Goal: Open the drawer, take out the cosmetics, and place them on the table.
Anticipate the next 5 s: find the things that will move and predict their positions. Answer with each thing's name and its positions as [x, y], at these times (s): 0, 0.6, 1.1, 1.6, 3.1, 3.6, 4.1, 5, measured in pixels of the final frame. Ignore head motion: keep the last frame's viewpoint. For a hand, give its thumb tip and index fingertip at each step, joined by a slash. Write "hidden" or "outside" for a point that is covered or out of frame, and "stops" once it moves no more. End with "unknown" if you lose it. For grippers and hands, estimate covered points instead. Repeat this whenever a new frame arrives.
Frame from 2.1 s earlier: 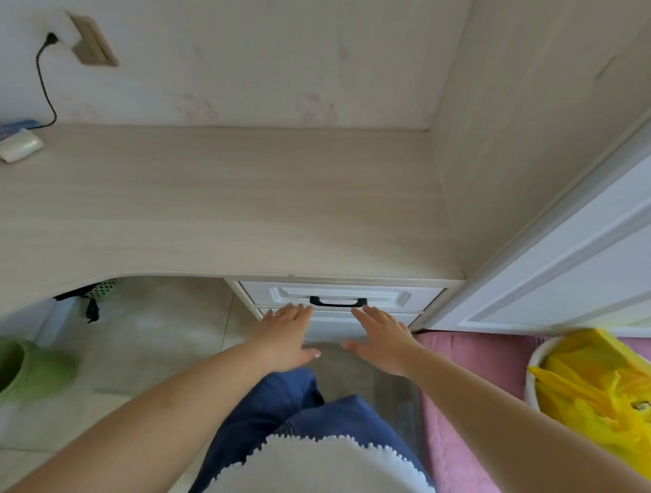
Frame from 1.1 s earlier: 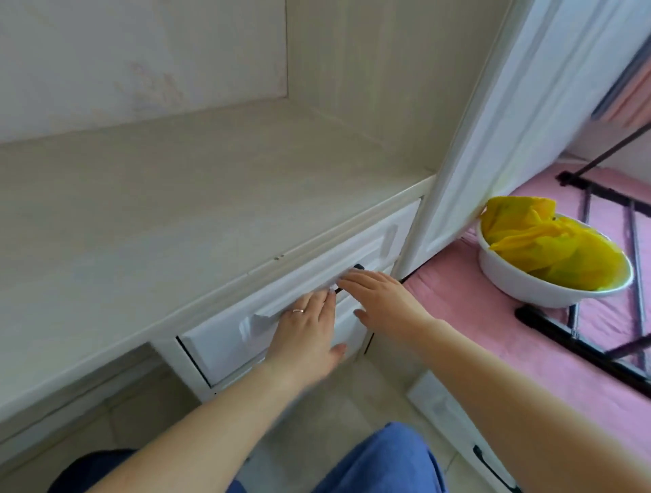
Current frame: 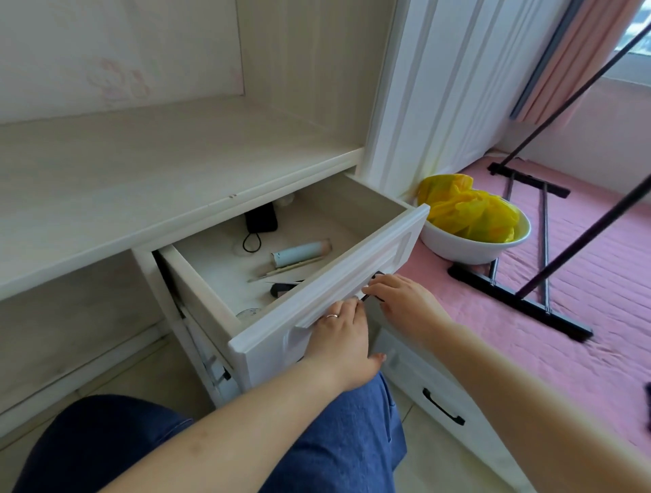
white drawer with black handle: [341, 285] [356, 302] [357, 317] stops
light blue cosmetic bottle: [300, 253] [300, 253] [300, 253] [317, 251] [224, 133] outside outside outside
thin yellow makeup pencil: [290, 267] [290, 267] [290, 267] [290, 267] [206, 169] outside outside outside
left hand: [387, 348]/[362, 294] [397, 366]/[384, 306] [299, 230]/[314, 218] [293, 273]/[306, 271] [202, 205]/[209, 202] outside outside outside
right hand: [385, 301]/[363, 287] [401, 315]/[383, 298] [372, 216]/[361, 209] [324, 251]/[310, 245] [232, 171]/[237, 155] outside outside outside

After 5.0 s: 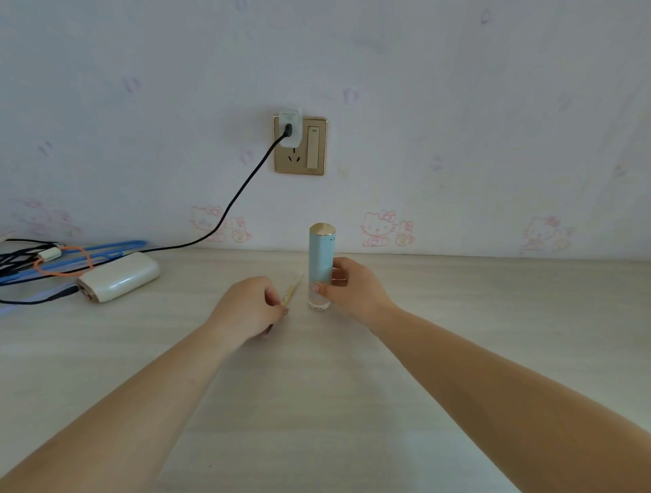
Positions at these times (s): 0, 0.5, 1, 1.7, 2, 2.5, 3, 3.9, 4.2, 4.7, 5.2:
slim pink makeup brush: outside outside outside outside outside outside outside [641, 341] [416, 302] [361, 307] [362, 305]
black powder brush: outside outside outside outside outside outside outside outside [530, 275] [402, 301] [394, 303]
left hand: [285, 309]/[277, 305] [441, 310]/[439, 295] outside outside outside outside outside [649, 397]/[645, 377] [423, 332]/[413, 313] [363, 325]/[351, 316] [361, 320]/[357, 318]
right hand: [312, 287]/[318, 265] [474, 306]/[485, 281] outside outside outside outside outside outside [506, 307]/[493, 300] [396, 323]/[396, 327] [388, 325]/[393, 324]

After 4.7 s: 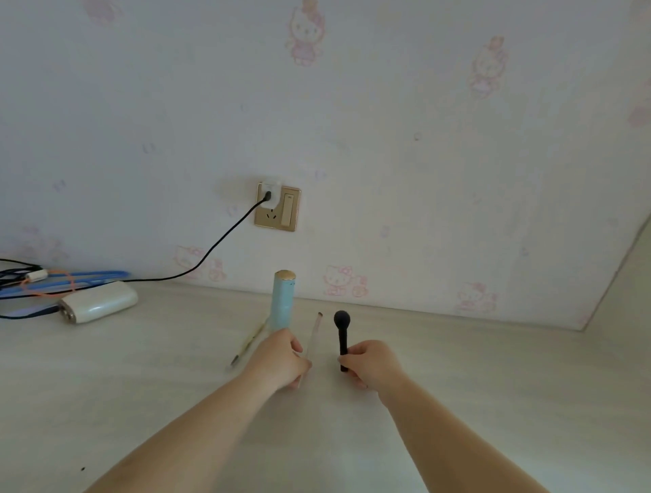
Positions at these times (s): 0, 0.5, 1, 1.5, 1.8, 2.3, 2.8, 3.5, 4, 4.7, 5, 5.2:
round mirrored compact: outside outside outside outside outside outside outside outside outside outside [516, 380] [456, 359]
coral pink lip gloss tube: outside outside outside outside outside outside outside outside outside outside [574, 385] [498, 357]
left hand: [311, 359]/[301, 351] [311, 357]/[308, 354] [319, 353]/[305, 354] [408, 364]/[408, 362] outside outside outside outside outside [621, 430]/[610, 431] [481, 368]/[481, 365] [429, 352]/[435, 353]
right hand: [340, 361]/[339, 363] [334, 363]/[339, 364] [337, 345]/[349, 345] [457, 367]/[457, 356] outside outside outside outside outside outside [563, 402]/[562, 396] [488, 371]/[496, 369]

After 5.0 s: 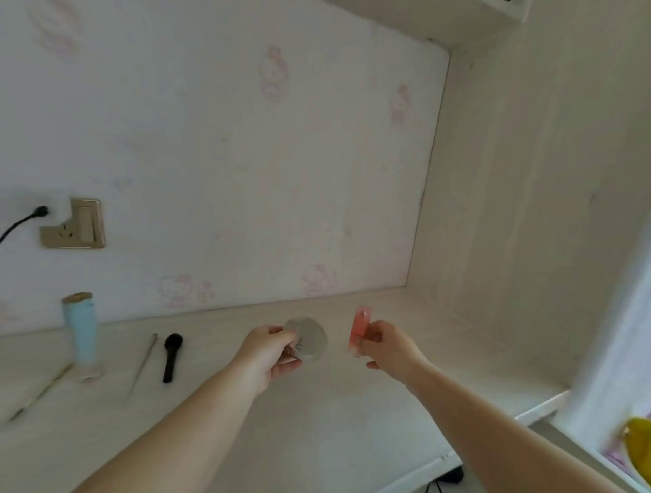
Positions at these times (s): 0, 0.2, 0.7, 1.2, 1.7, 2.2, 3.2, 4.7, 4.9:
white drawer with black handle: [565, 447] [565, 447] hidden hidden hidden hidden outside outside outside
round mirrored compact: [305, 338] [265, 338] [228, 339] [228, 338] [233, 340] [234, 335] [226, 340] stops
coral pink lip gloss tube: [359, 329] [309, 324] [268, 318] [261, 322] stops
left hand: [295, 338]/[296, 334] [255, 336]/[259, 336] [218, 330]/[220, 333] [237, 337]/[215, 329] [235, 337]/[211, 340] [244, 335]/[226, 318] outside outside/[454, 437] outside/[428, 414]
right hand: [353, 345]/[357, 340] [305, 338]/[310, 335] [266, 329]/[267, 326] [261, 334]/[262, 328] [263, 334]/[265, 326] [288, 341]/[299, 319] outside outside/[482, 438] outside/[448, 416]

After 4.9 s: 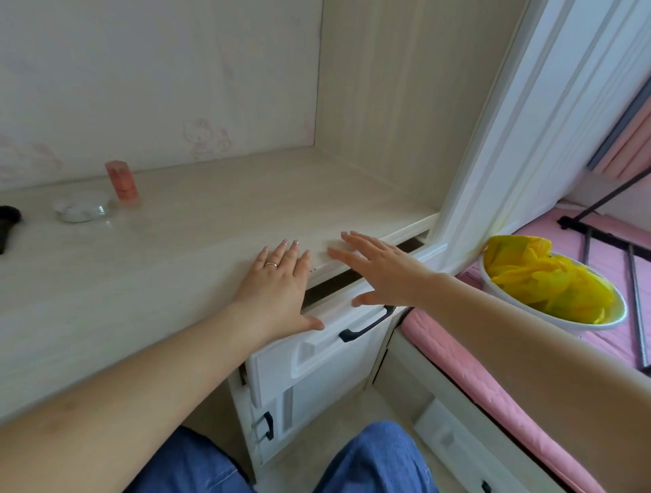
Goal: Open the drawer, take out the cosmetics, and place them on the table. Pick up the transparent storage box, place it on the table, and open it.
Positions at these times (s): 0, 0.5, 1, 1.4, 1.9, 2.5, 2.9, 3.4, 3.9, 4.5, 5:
white drawer with black handle: [346, 315] [336, 306] [337, 319] [337, 319] [337, 319] [337, 319] [337, 319] hidden hidden hidden hidden
left hand: [329, 321]/[309, 242] [312, 301]/[305, 238] [297, 281]/[305, 235] [323, 298]/[309, 235] [321, 210]/[307, 188] [472, 52]/[360, 63] unknown
right hand: [347, 302]/[330, 242] [346, 293]/[336, 246] [340, 291]/[337, 246] [334, 294]/[335, 249] [328, 215]/[318, 201] [446, 124]/[425, 46] unknown

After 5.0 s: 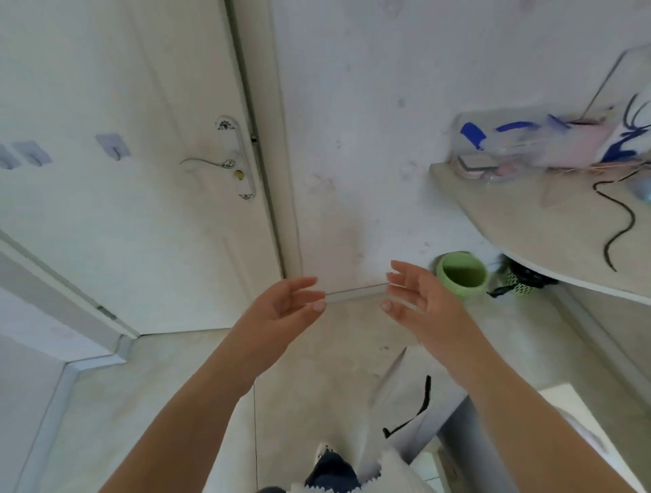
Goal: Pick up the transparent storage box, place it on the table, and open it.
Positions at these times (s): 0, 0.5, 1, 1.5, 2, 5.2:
left hand: [324, 303]/[324, 279] [413, 177]/[417, 169] [457, 132]/[456, 131] [471, 123]/[464, 135] [475, 132]/[470, 141] unknown
right hand: [376, 301]/[390, 260] [470, 179]/[489, 158] [512, 139]/[531, 128] [558, 118]/[571, 116] [554, 127]/[559, 128] unknown

